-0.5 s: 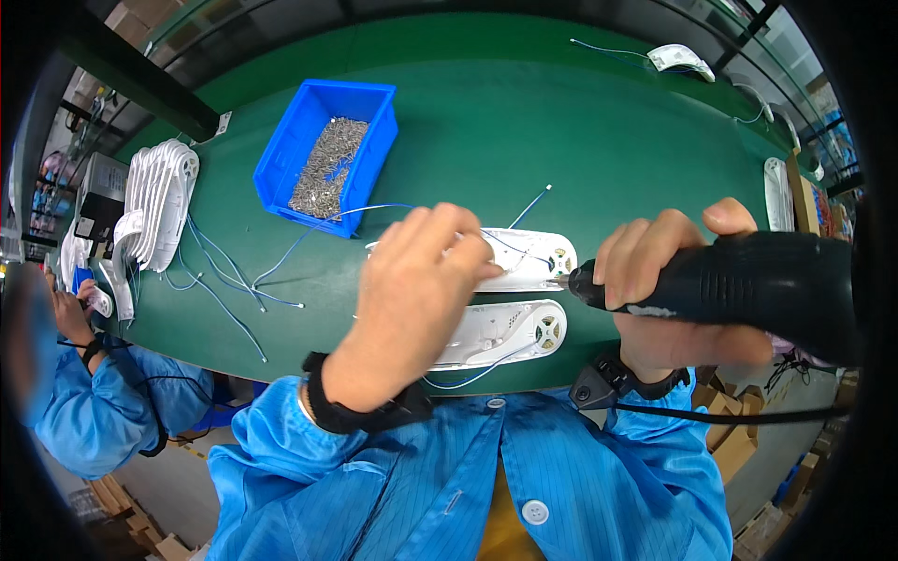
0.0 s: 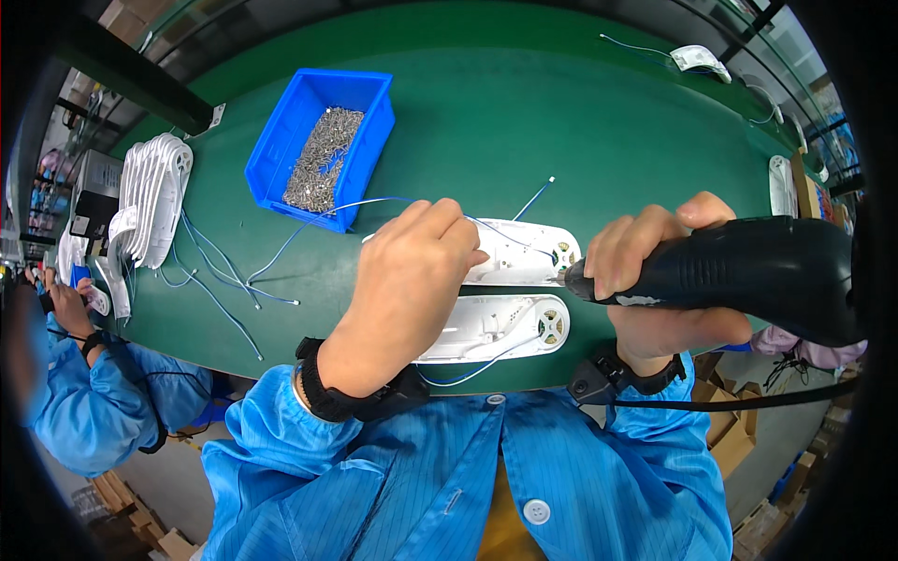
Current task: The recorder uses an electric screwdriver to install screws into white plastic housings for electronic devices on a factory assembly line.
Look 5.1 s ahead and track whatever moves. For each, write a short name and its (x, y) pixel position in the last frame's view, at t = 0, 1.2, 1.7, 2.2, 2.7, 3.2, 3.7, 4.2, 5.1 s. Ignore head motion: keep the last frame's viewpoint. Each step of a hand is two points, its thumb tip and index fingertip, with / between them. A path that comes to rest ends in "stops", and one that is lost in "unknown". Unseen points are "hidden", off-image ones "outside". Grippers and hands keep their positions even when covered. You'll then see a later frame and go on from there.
black electric screwdriver: (730, 271) (736, 319) (734, 345) (735, 307) (710, 272) (704, 258) (684, 235) (662, 236) (647, 280)
white plastic housing with blue wire: (470, 328) (470, 328) (470, 328) (470, 328) (470, 328) (453, 319) (450, 314) (445, 314) (437, 306)
white plastic housing with blue wire: (477, 252) (459, 235) stops
left hand: (473, 256)/(462, 251) (514, 308)/(515, 297) (504, 326)/(509, 309) (308, 192)/(307, 184) (350, 181)/(333, 181) (482, 321)/(470, 315) (479, 320)/(466, 316) (478, 318)/(464, 315) (487, 321)/(479, 304)
right hand: (734, 380)/(683, 191) (786, 425)/(756, 214) (780, 448)/(746, 227) (759, 406)/(710, 213) (736, 369)/(654, 190) (755, 345)/(660, 176) (747, 326)/(642, 170) (733, 323)/(620, 171) (759, 381)/(624, 166)

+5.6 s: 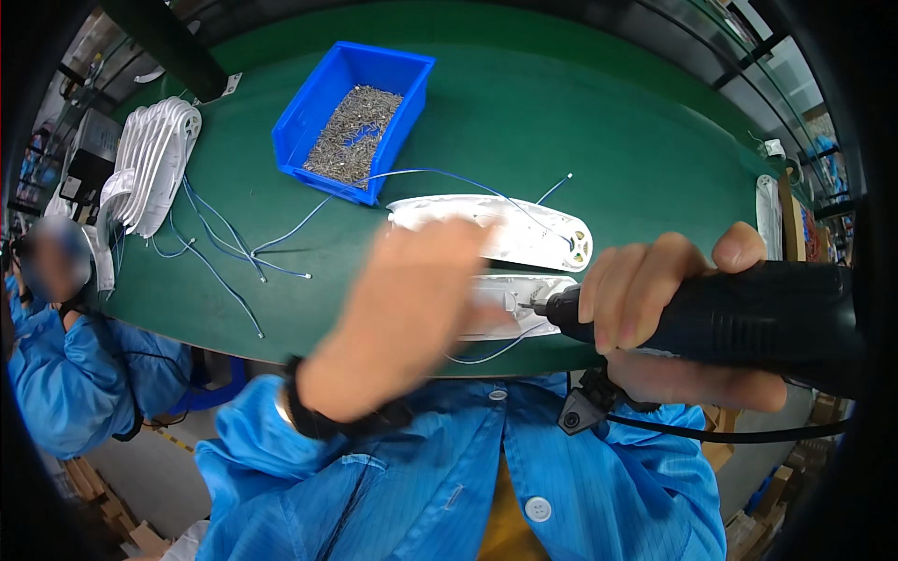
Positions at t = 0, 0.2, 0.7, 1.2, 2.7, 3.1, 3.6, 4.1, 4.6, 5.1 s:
black electric screwdriver: (716, 311) (718, 302) (704, 292) (694, 339) (719, 343) (716, 332) (711, 329) (722, 239) (713, 261) (716, 285)
white plastic housing with blue wire: (490, 230) (490, 230) (490, 230) (490, 230) (490, 230) (490, 230) (490, 230) (491, 227) (491, 231) (489, 252)
left hand: (474, 280)/(471, 225) (340, 151)/(341, 137) (343, 116)/(331, 114) (316, 125)/(324, 102) (521, 328)/(539, 293) (489, 280)/(503, 274) (484, 276)/(499, 272) (488, 280)/(499, 276) (490, 283)/(508, 276) (486, 298)/(507, 291)
right hand: (777, 407)/(734, 212) (758, 406)/(712, 220) (719, 401)/(650, 227) (688, 439)/(657, 263) (745, 436)/(726, 275) (732, 416)/(703, 270) (715, 420)/(686, 274) (774, 302)/(712, 158) (748, 341)/(699, 196) (723, 395)/(701, 218)

